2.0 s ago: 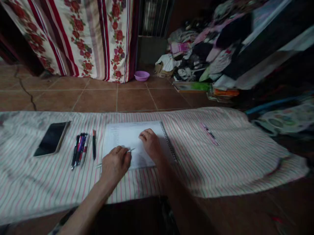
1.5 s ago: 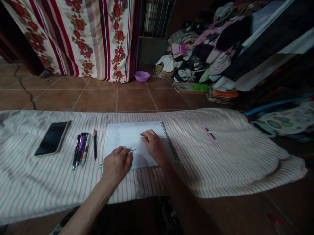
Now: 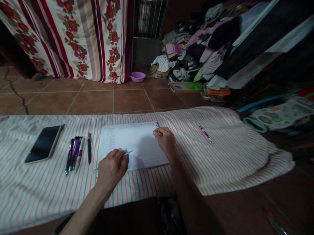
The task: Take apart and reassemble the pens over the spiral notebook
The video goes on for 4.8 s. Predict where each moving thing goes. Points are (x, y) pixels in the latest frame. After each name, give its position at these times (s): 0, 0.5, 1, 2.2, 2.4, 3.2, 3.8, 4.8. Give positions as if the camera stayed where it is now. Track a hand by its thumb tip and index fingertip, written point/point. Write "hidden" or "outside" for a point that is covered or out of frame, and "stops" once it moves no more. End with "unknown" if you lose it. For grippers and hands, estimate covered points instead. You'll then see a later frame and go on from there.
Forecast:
white and green pen barrel: (108, 164) (111, 162) (111, 162) (113, 159) (113, 158) (111, 158) (111, 159) (114, 152)
thin white ink refill: (130, 152) (131, 151) (133, 151) (131, 149) (131, 150) (132, 146) (134, 145) (143, 147)
left hand: (126, 156)/(126, 156) (128, 155)/(128, 155) (129, 155)/(129, 154) (129, 152)/(130, 150) (129, 152)/(130, 149) (127, 152)/(127, 148) (126, 152)/(126, 148) (128, 152)/(130, 149)
right hand: (156, 132)/(154, 133) (156, 134)/(154, 135) (159, 132)/(155, 132) (132, 149)/(131, 150) (132, 148)/(132, 150) (140, 141)/(140, 142) (145, 137)/(144, 139) (147, 137)/(145, 138)

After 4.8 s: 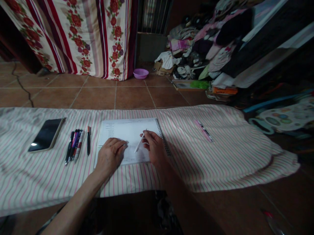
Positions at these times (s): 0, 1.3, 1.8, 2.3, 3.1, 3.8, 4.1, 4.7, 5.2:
white and green pen barrel: (112, 146) (120, 148) (121, 147) (119, 141) (115, 143) (115, 144) (115, 144) (115, 143) (117, 142)
thin white ink refill: (140, 142) (139, 144) (138, 145) (140, 144) (145, 137) (146, 143) (147, 143) (150, 140) (148, 144)
left hand: (125, 146)/(127, 144) (122, 150)/(126, 145) (122, 149)/(126, 143) (122, 147)/(127, 141) (127, 152)/(132, 149) (127, 153)/(131, 150) (127, 153)/(132, 150) (128, 151)/(132, 147) (129, 150)/(132, 146)
right hand: (145, 131)/(143, 133) (141, 133)/(140, 135) (140, 133)/(140, 135) (140, 134)/(143, 134) (140, 140)/(140, 146) (140, 150)/(139, 153) (141, 150)/(139, 153) (143, 144)/(142, 146) (144, 143)/(139, 141)

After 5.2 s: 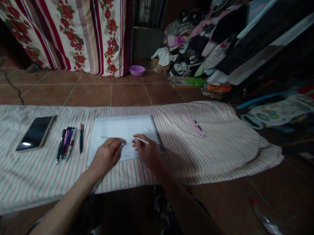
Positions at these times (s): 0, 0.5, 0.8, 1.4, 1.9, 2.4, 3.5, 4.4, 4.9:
white and green pen barrel: (110, 139) (111, 139) (116, 139) (112, 140) (113, 141) (113, 140) (122, 146) stops
thin white ink refill: (142, 140) (139, 142) (138, 140) (138, 139) (136, 137) (136, 135) stops
left hand: (122, 147)/(126, 143) (121, 144)/(124, 140) (117, 143)/(121, 138) (114, 143)/(118, 135) (113, 144)/(117, 135) (115, 144)/(118, 137) (126, 147)/(129, 140) stops
right hand: (137, 140)/(133, 137) (140, 138)/(134, 130) (139, 137)/(134, 130) (140, 136)/(133, 130) (139, 137)/(132, 127) (139, 135)/(132, 129) (149, 126)/(159, 117) (146, 127)/(153, 120) (141, 129)/(148, 127)

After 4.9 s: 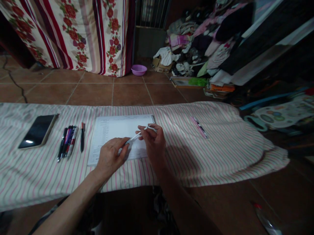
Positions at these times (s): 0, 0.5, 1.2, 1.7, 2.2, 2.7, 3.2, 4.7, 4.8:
thin white ink refill: (138, 134) (135, 135) (130, 138) stops
small pen spring: hidden hidden hidden hidden (151, 130) (150, 130) (150, 130) (135, 133) (134, 133)
left hand: (128, 146)/(130, 140) (127, 145)/(130, 139) (126, 144)/(127, 141) (124, 143)/(125, 141) stops
right hand: (143, 129)/(149, 127) (137, 133)/(141, 131) (130, 138)/(130, 137) (144, 132)/(144, 128) (154, 130)/(151, 127) (152, 131)/(150, 128) (152, 129)/(151, 129) (136, 134)/(134, 132) (136, 135)/(134, 132)

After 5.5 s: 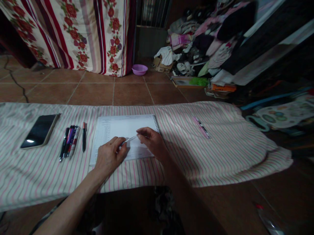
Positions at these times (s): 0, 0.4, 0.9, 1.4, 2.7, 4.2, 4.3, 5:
small pen spring: (137, 134) (137, 135) (135, 137) (134, 137) (131, 138) stops
right hand: (138, 136)/(137, 133) (138, 136)/(137, 133) (137, 138)/(134, 135) (136, 139)/(133, 135) (131, 139)/(130, 139) stops

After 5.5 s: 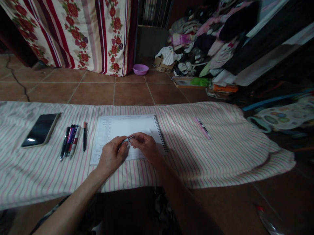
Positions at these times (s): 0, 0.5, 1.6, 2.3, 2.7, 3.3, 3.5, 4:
right hand: (130, 141)/(130, 139) (130, 140)/(130, 140) (130, 139)/(130, 139) (132, 138)/(130, 137) (131, 138)/(130, 136) (139, 133)/(138, 131) (151, 128)/(151, 126) (151, 133)/(150, 129)

